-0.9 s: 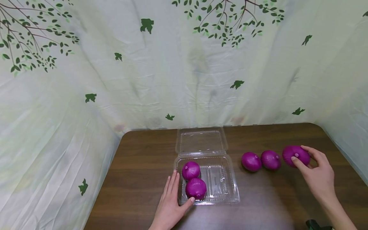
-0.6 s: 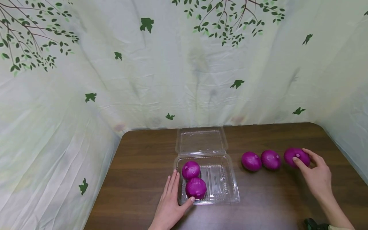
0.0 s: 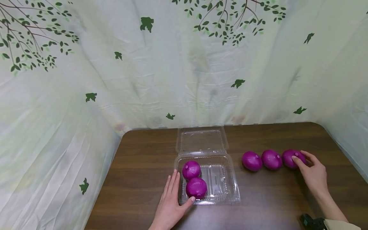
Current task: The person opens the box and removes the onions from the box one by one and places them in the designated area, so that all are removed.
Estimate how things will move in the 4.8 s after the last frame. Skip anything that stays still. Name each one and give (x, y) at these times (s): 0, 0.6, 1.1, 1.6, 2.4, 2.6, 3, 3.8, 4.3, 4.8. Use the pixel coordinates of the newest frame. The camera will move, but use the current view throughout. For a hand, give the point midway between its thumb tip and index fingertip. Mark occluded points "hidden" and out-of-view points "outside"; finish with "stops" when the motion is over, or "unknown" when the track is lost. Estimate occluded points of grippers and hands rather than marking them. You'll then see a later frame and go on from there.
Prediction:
right hand: (292, 155) (292, 159) (294, 158) (269, 162) (226, 178) (216, 183) (203, 186) (188, 188) (189, 189) (191, 184)

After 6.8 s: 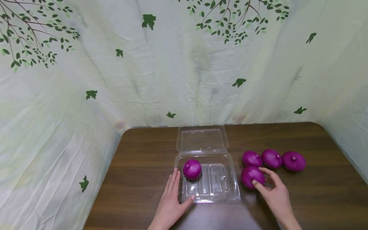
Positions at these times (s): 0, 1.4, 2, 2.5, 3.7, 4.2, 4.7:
round purple onion: (192, 169) (192, 169) (192, 169) (192, 169) (192, 171) (194, 173) (200, 176)
right hand: (250, 173) (248, 175) (215, 179) (197, 175) (181, 168) (185, 171) (191, 174)

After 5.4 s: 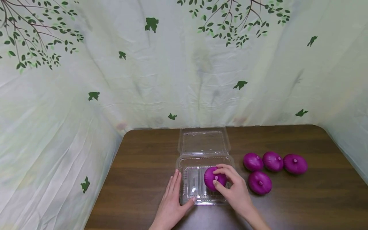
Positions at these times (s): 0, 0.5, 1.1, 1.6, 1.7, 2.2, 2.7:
round purple onion: (215, 179) (232, 177) (258, 178) (275, 179) (279, 179) (284, 182) (282, 181)
right hand: (208, 177) (226, 176) (253, 175) (273, 176) (275, 176) stops

